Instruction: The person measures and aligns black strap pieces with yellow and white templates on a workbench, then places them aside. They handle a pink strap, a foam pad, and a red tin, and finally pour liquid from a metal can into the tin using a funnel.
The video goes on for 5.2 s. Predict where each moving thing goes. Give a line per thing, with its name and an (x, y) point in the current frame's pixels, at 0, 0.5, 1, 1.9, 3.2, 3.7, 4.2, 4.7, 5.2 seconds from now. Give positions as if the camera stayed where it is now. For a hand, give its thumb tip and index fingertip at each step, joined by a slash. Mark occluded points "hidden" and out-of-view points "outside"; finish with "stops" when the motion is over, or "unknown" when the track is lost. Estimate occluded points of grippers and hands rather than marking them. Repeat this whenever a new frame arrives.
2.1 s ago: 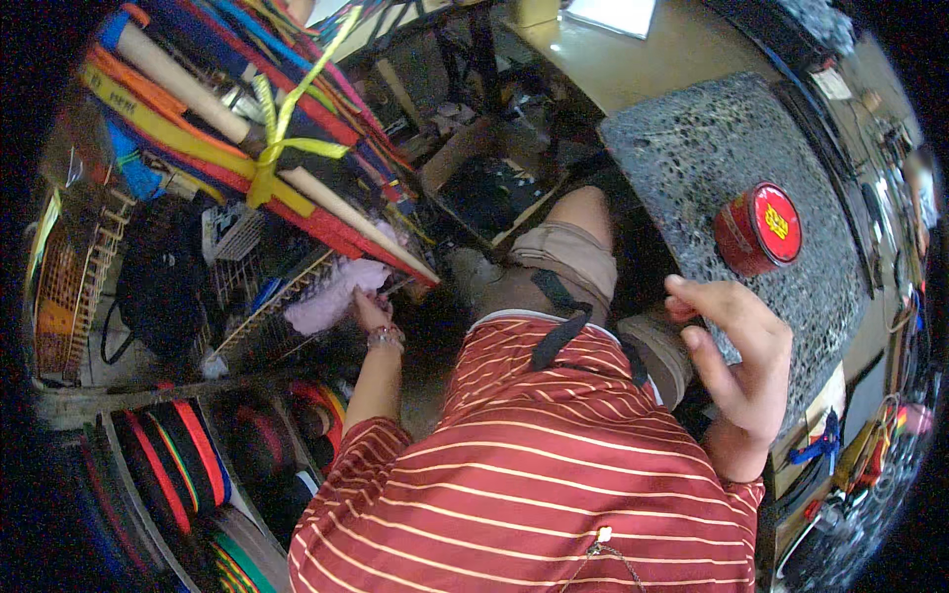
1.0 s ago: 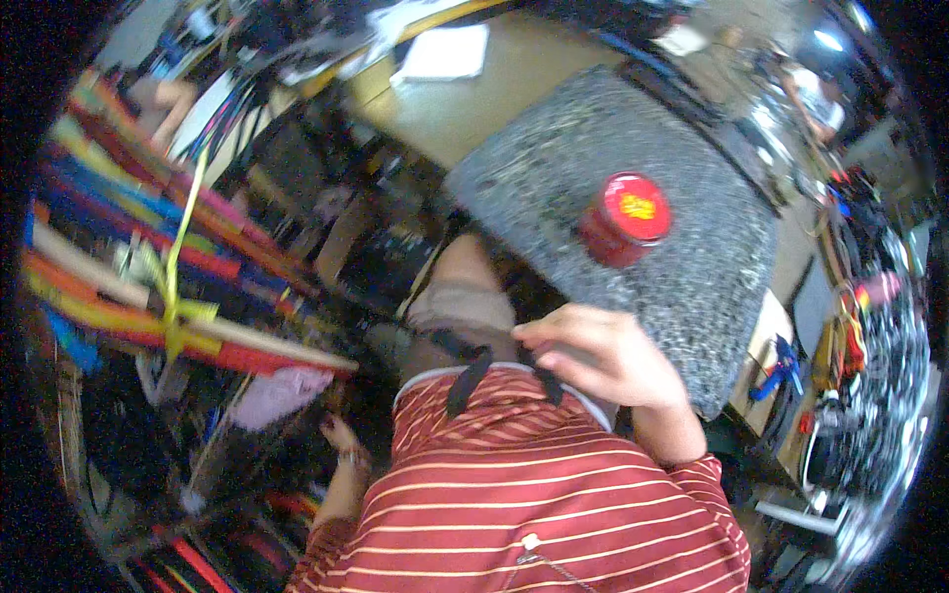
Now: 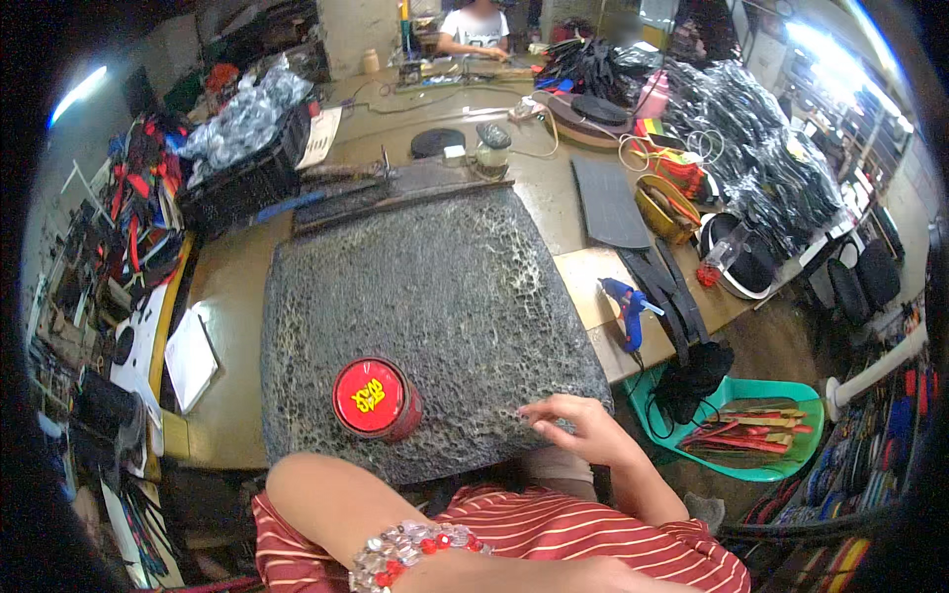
red tin: (381, 402) (381, 402) (381, 402) (396, 395) (404, 365) stops
red tin lid: (368, 396) (368, 396) (368, 396) (367, 396) (293, 387) stops
left hand: outside outside (410, 414)/(384, 342) (405, 422)/(372, 357) (202, 528)/(196, 522) (225, 420)/(213, 404) (480, 506)/(490, 500) (338, 523)/(335, 524) (339, 542)/(336, 541)
right hand: (537, 426)/(521, 409) (461, 429)/(449, 415) (453, 418)/(440, 401) (392, 445)/(412, 347) (430, 389)/(453, 307) (734, 403)/(732, 396) (591, 439)/(597, 441) (587, 430)/(592, 436) (586, 439)/(595, 442)

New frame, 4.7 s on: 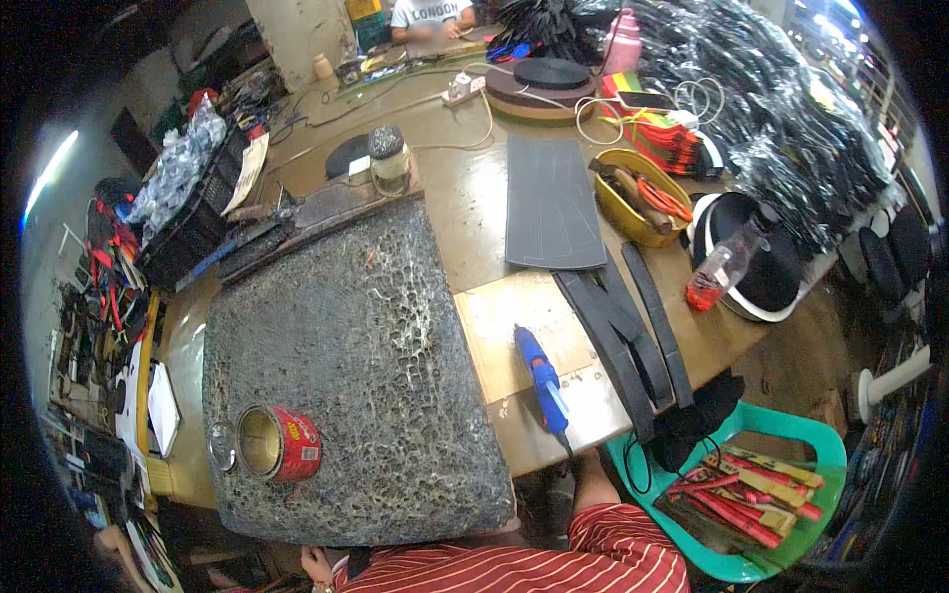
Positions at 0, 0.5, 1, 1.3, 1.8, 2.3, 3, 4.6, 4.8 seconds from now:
red tin: (280, 443) (280, 443) (280, 443) (280, 443) (280, 443) (280, 443) (275, 445) hidden (304, 396)
rectangular ABC metal can: hidden hidden hidden hidden hidden hidden (612, 538) (193, 480) (188, 472)
small metal cap: hidden hidden hidden hidden hidden hidden hidden (134, 395) (240, 206)
left hand: (308, 546)/(307, 547) (313, 563)/(311, 561) (313, 572)/(310, 560) (309, 569)/(307, 563) (310, 569)/(308, 561) (323, 564)/(320, 562) (279, 477)/(235, 401) (165, 538)/(161, 482) (173, 512)/(166, 492)
right hand: (579, 449)/(585, 454) (576, 461)/(588, 463) (575, 467)/(592, 465) (574, 469)/(594, 465) (575, 474)/(599, 466) (570, 479)/(600, 467) (611, 578)/(651, 533) (128, 352)/(144, 344) (278, 253)/(287, 210)

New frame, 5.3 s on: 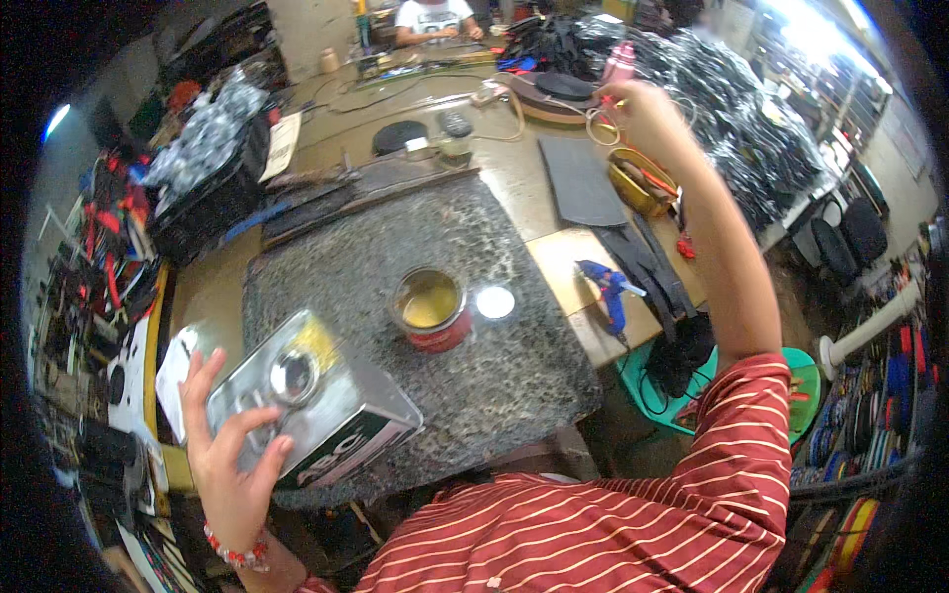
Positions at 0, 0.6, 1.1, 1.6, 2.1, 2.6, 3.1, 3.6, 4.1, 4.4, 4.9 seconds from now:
orange-handled scissors: (655, 181) (637, 175) (614, 168) (517, 304) (481, 333) (436, 317) (426, 154) (460, 301) (508, 246) (504, 309) (463, 353)
yellow dried glue film: (314, 344) (314, 344) (314, 344) (314, 344) (314, 344) (293, 334) (317, 320) (304, 329) (286, 330) (294, 327) (306, 323)
left hand: (278, 440)/(268, 422) (224, 422)/(226, 424) (287, 429)/(269, 421) (150, 404)/(157, 398) (262, 520)/(175, 418) (316, 461)/(198, 401) (320, 466)/(202, 402) (323, 464)/(208, 405) (273, 490)/(178, 390) (300, 314)/(292, 291) (302, 282)/(297, 285)
right hand: (605, 123)/(603, 111) (656, 177)/(667, 182) (592, 168)/(587, 157) (539, 369)/(529, 303) (479, 386)/(491, 361) (425, 377)/(456, 356) (415, 187)/(440, 165) (455, 365)/(491, 335) (494, 270)/(522, 250) (504, 345)/(507, 305) (472, 402)/(468, 350)

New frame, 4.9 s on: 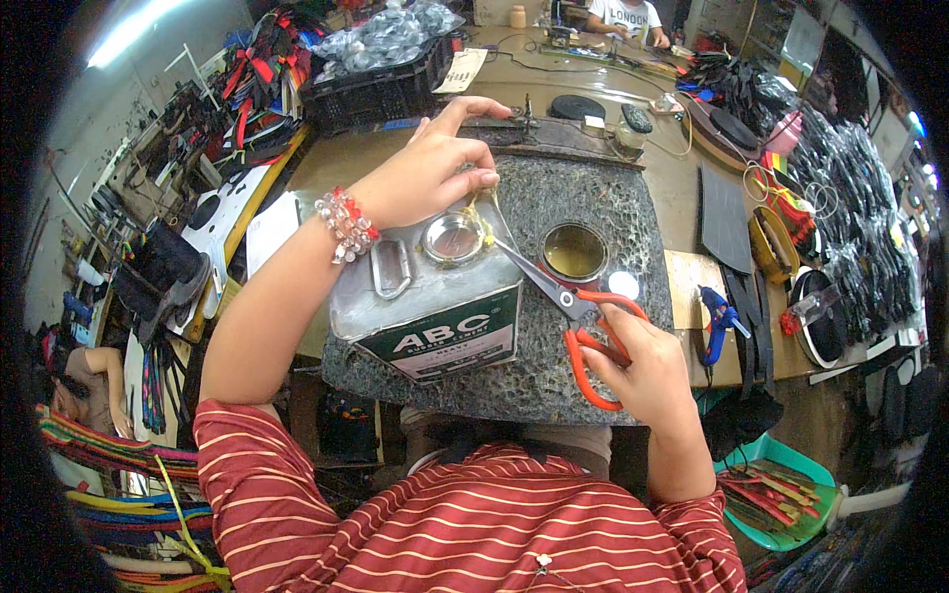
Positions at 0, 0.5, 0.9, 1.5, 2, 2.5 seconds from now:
orange-handled scissors: (581, 314) (621, 311) (646, 316) (643, 323) (643, 324) (629, 328)
left hand: (487, 178)/(478, 178) (427, 99)/(435, 94) (482, 232)/(467, 223) (464, 217)/(454, 213) (453, 240)/(448, 226) (454, 272)/(445, 266)
right hand: (586, 353)/(606, 304) (619, 351)/(642, 308) (645, 351)/(666, 316) (640, 358)/(659, 324) (639, 358)/(657, 321) (623, 365)/(641, 321)

